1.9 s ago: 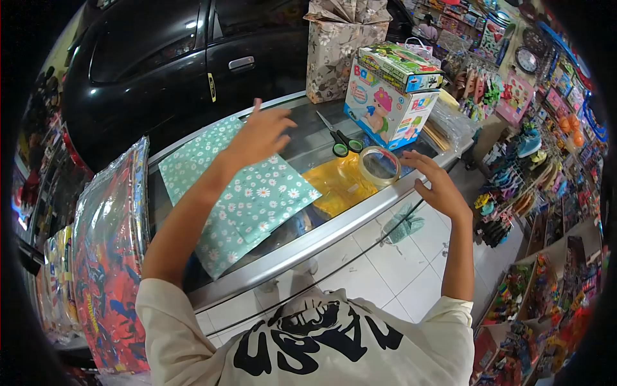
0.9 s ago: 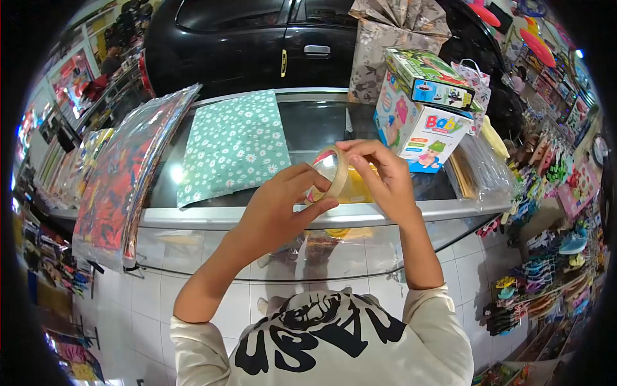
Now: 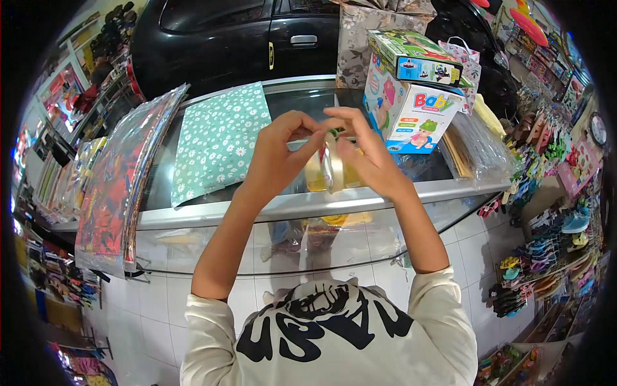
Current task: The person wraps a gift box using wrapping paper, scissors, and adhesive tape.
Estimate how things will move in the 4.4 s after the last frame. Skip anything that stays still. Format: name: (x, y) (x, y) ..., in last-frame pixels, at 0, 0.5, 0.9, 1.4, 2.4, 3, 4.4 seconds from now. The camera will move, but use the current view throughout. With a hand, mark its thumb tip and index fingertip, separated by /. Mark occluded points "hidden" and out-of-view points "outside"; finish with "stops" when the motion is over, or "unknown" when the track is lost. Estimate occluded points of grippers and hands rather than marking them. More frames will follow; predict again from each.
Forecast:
roll of clear tape: (332, 162) (316, 140) (306, 148) (308, 154) (295, 151) (318, 152) (348, 155)
scissors with black and green handles: (337, 104) (337, 104) (337, 104) (340, 128) (383, 140) (367, 147) (408, 173)
left hand: (321, 137)/(317, 134) (311, 93)/(309, 89) (309, 86)/(308, 84) (304, 78)/(303, 78) (297, 83)/(292, 83) (330, 91)/(327, 88) (329, 165)/(328, 169)
right hand: (322, 157)/(329, 114) (310, 147)/(311, 109) (324, 129)/(337, 122) (338, 139)/(358, 132) (381, 182)/(380, 135) (386, 192)/(372, 141) (421, 198)/(425, 176)

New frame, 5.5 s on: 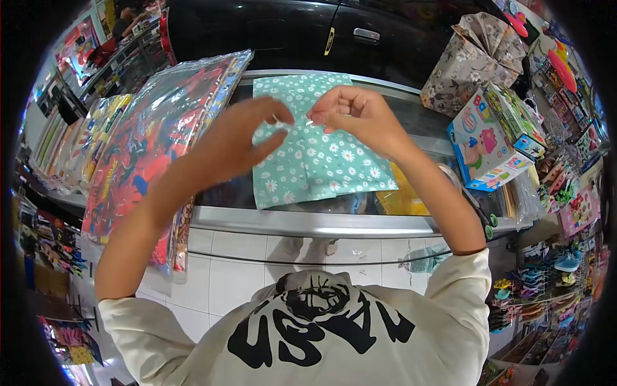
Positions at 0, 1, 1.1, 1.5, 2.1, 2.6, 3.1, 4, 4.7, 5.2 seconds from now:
strip of clear tape: (307, 121) (309, 138) (309, 140) (304, 154) (302, 156) (302, 157) (302, 158) (302, 148) (307, 145) (307, 143)
left hand: (284, 139)/(289, 125) (285, 218)/(313, 196) stops
right hand: (316, 120)/(313, 111) (314, 156)/(309, 126) (312, 162)/(305, 131) (311, 173)/(300, 143) (309, 174)/(298, 145) (309, 178)/(297, 145) (309, 179)/(296, 144) (305, 169)/(297, 130) (309, 160)/(305, 141) (312, 149)/(306, 141)

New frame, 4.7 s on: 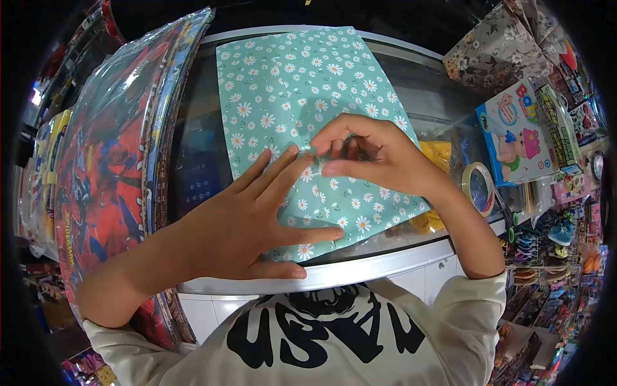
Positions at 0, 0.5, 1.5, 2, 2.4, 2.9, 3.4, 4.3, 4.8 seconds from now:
scissors with black and green handles: (505, 210) (505, 210) (505, 210) (505, 209) (523, 234) (413, 189) (390, 175) (453, 151) (449, 150)
strip of clear tape: (317, 159) (317, 156) hidden hidden hidden (322, 168) (312, 171) hidden hidden
left hand: (306, 281)/(331, 238) (306, 259)/(324, 200) (313, 173)/(308, 165) (321, 178)/(314, 165) (313, 173)/(310, 164) (308, 174)/(307, 163) (305, 168)/(302, 157) (309, 160)/(306, 152) (302, 163)/(303, 151)
right hand: (324, 184)/(314, 151) (327, 166)/(317, 153) (493, 201)/(492, 188) (510, 233)/(510, 208) (530, 264)/(533, 245) (450, 234)/(441, 195) (432, 198)/(406, 173) (457, 181)/(470, 159) (348, 212)/(329, 184)

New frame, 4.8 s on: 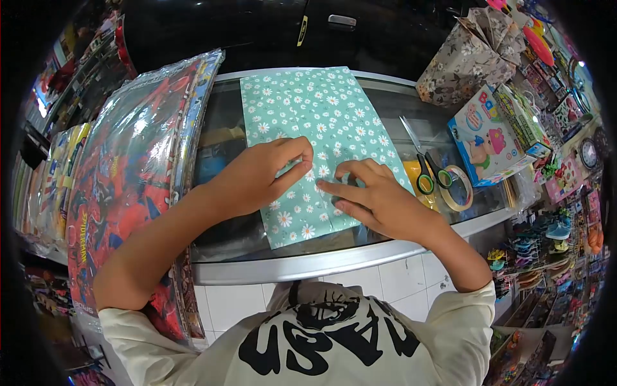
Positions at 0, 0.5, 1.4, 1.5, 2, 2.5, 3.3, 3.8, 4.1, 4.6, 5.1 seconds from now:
left hand: (304, 170)/(304, 162) (305, 165)/(302, 161) (301, 142)/(302, 133) (299, 146)/(302, 144) (301, 153)/(305, 145) (305, 162)/(307, 152) (306, 163)/(309, 153) (305, 160)/(308, 150) (299, 143)/(302, 120) (291, 137)/(298, 124) (290, 139)/(300, 128)
right hand: (341, 207)/(325, 188) (341, 200)/(323, 174) (332, 160)/(332, 146) (332, 166)/(330, 154) (322, 163)/(320, 152) (323, 168)/(317, 159) (324, 170)/(316, 160) (334, 175)/(319, 166) (334, 176)/(318, 168) (333, 176)/(315, 170) (331, 168)/(311, 149)

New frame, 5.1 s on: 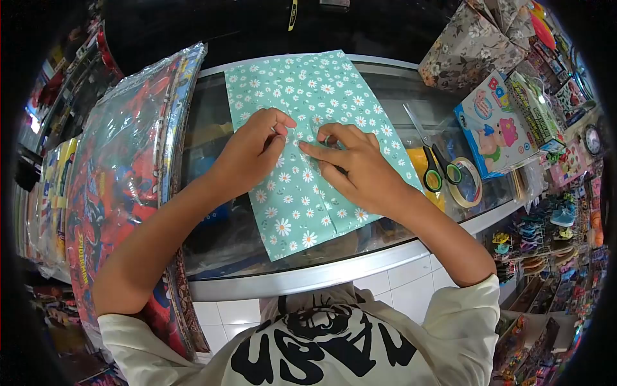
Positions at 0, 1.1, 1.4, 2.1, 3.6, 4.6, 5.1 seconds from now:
roll of clear tape: (464, 182) (473, 188) (485, 248) (381, 364) (467, 276) (402, 150) (417, 179)
left hand: (281, 138)/(291, 125) (290, 236)/(316, 210) (358, 333)/(393, 314) (366, 384)/(375, 376) (442, 288)/(458, 291) (407, 158)/(393, 162) (436, 80)/(416, 67)
right hand: (328, 168)/(304, 148) (489, 211)/(487, 203) (494, 271)/(496, 259) (403, 362)/(408, 357) (475, 264)/(476, 268) (389, 133)/(390, 128) (430, 176)/(438, 157)

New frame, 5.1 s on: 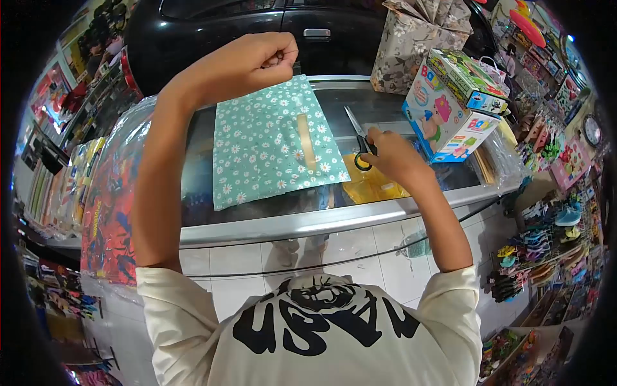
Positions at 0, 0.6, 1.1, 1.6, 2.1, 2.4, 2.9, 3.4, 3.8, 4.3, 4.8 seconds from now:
roll of clear tape: (307, 142) (308, 143) (298, 143) (296, 145) (304, 144) (310, 145) (325, 146) (378, 142) stops
scissors with black and green handles: (362, 140) (364, 143) (386, 119) (338, 121) (340, 121) (352, 127) (374, 132) (435, 166) (438, 172) stops
strip of clear tape: hidden hidden hidden hidden hidden hidden hidden hidden (377, 157) (320, 113) (257, 107)
left hand: (282, 71)/(272, 69) (291, 66)/(281, 62) (289, 65)/(281, 62) (284, 70)/(281, 66) (284, 74)/(280, 69) (291, 74)/(288, 69) (313, 63)/(303, 67) (353, 180)/(352, 178) (363, 145)/(361, 145) (308, 102)/(308, 102) (237, 90)/(241, 88)
right hand: (363, 159)/(372, 144) (380, 167)/(383, 149) (404, 166)/(396, 125) (374, 150)/(347, 115) (381, 140)/(351, 117) (389, 149)/(360, 127) (403, 158)/(381, 131) (437, 192)/(435, 174) (438, 181)/(446, 167) (326, 127)/(346, 111) (274, 116)/(255, 128)

